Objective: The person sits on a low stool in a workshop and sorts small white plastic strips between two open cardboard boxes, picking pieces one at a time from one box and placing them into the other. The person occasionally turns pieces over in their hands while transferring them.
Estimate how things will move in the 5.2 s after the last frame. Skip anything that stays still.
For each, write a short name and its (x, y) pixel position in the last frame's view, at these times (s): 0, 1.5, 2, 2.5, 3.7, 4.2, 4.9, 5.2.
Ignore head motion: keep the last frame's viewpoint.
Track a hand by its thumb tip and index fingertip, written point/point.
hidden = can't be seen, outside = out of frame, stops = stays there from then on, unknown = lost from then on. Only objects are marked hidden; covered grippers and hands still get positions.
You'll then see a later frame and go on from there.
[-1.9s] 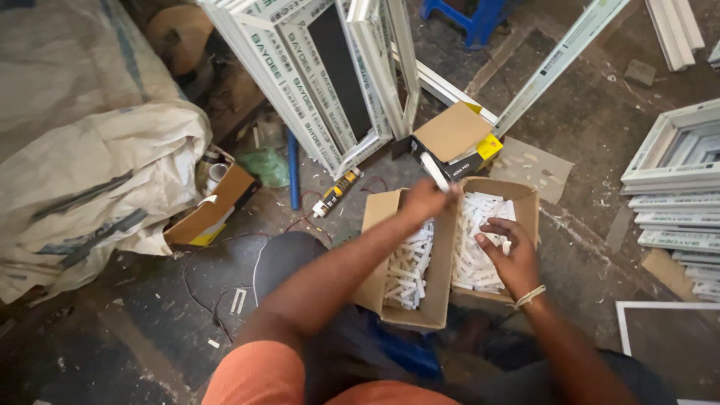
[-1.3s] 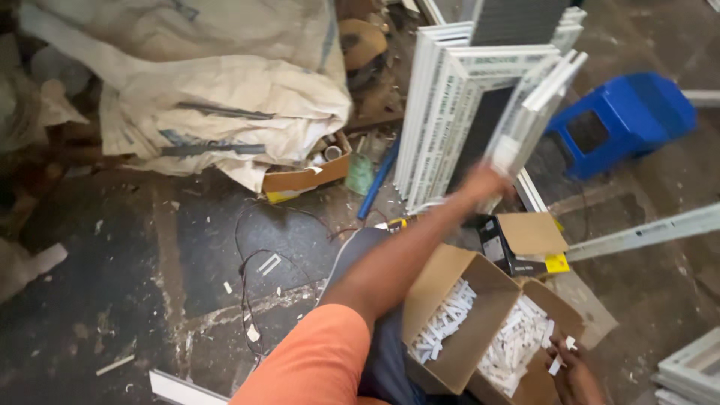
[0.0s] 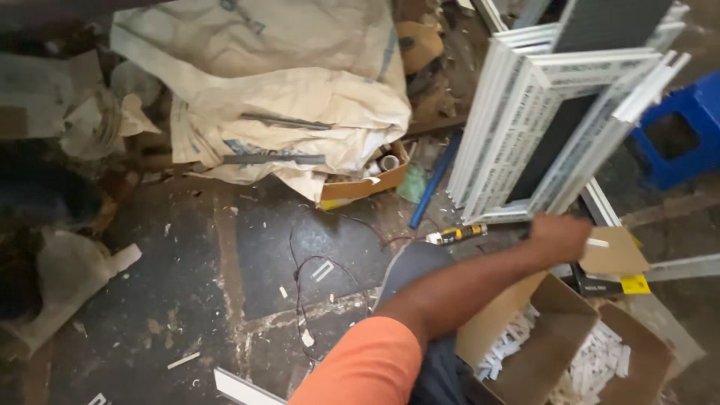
small white plastic strip: (596, 243) hidden hidden (558, 345) hidden (584, 354) (578, 354) (563, 348)
small white plastic strip: hidden hidden hidden (613, 401) (632, 368) (616, 393) (635, 386) (625, 376)
small white plastic strip: hidden hidden hidden hidden hidden (602, 349) (616, 364) (590, 352)
left hand: (584, 246)/(583, 239) (535, 328)/(567, 332) (534, 332)/(563, 338) (541, 346)/(552, 338) (583, 345)/(591, 339) (603, 371)/(595, 363) (597, 374)/(593, 362) (580, 374)/(574, 359)
right hand: (672, 255)/(696, 239) (567, 395)/(568, 372) (564, 397)/(564, 374) outside/(610, 394) (609, 348)/(605, 340) (617, 373)/(618, 355) (625, 387)/(654, 371) (616, 387)/(653, 376)

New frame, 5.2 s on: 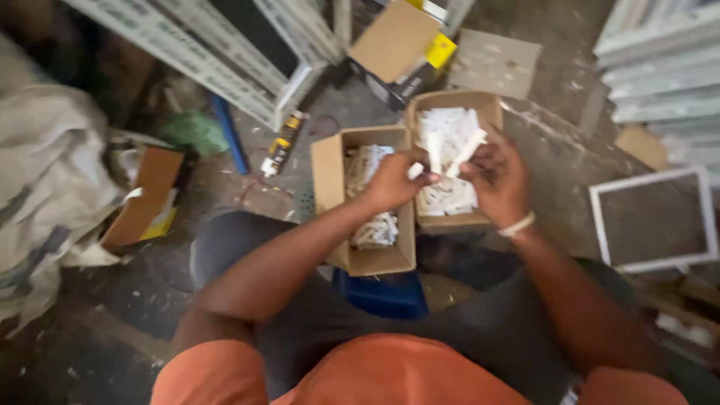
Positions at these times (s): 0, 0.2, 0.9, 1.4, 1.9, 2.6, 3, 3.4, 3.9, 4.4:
small white plastic strip: (415, 171) (414, 173) (426, 188) (424, 184) (423, 181) (406, 145) (412, 194) hidden hidden hidden
small white plastic strip: (466, 153) (460, 158) (460, 159) (462, 159) (454, 168) (463, 167) (419, 188) hidden hidden hidden
small white plastic strip: (434, 155) (437, 155) (453, 164) (457, 162) (447, 172) hidden hidden hidden hidden hidden
left hand: (437, 181)/(428, 171) (438, 181)/(429, 171) (427, 193)/(458, 141) (434, 199)/(458, 143) (432, 193)/(450, 164) (431, 153)/(431, 142) (422, 152)/(440, 170) (398, 173)/(398, 160) (405, 162)/(393, 134) (399, 154)/(392, 136)
right hand: (465, 168)/(483, 133) (455, 170)/(474, 131) (453, 177)/(471, 145) (456, 179)/(473, 144) (470, 163)/(469, 156) (486, 148)/(479, 149) (442, 171)/(434, 165) (485, 138)/(481, 136) (437, 157)/(446, 148) (415, 176)/(429, 177)

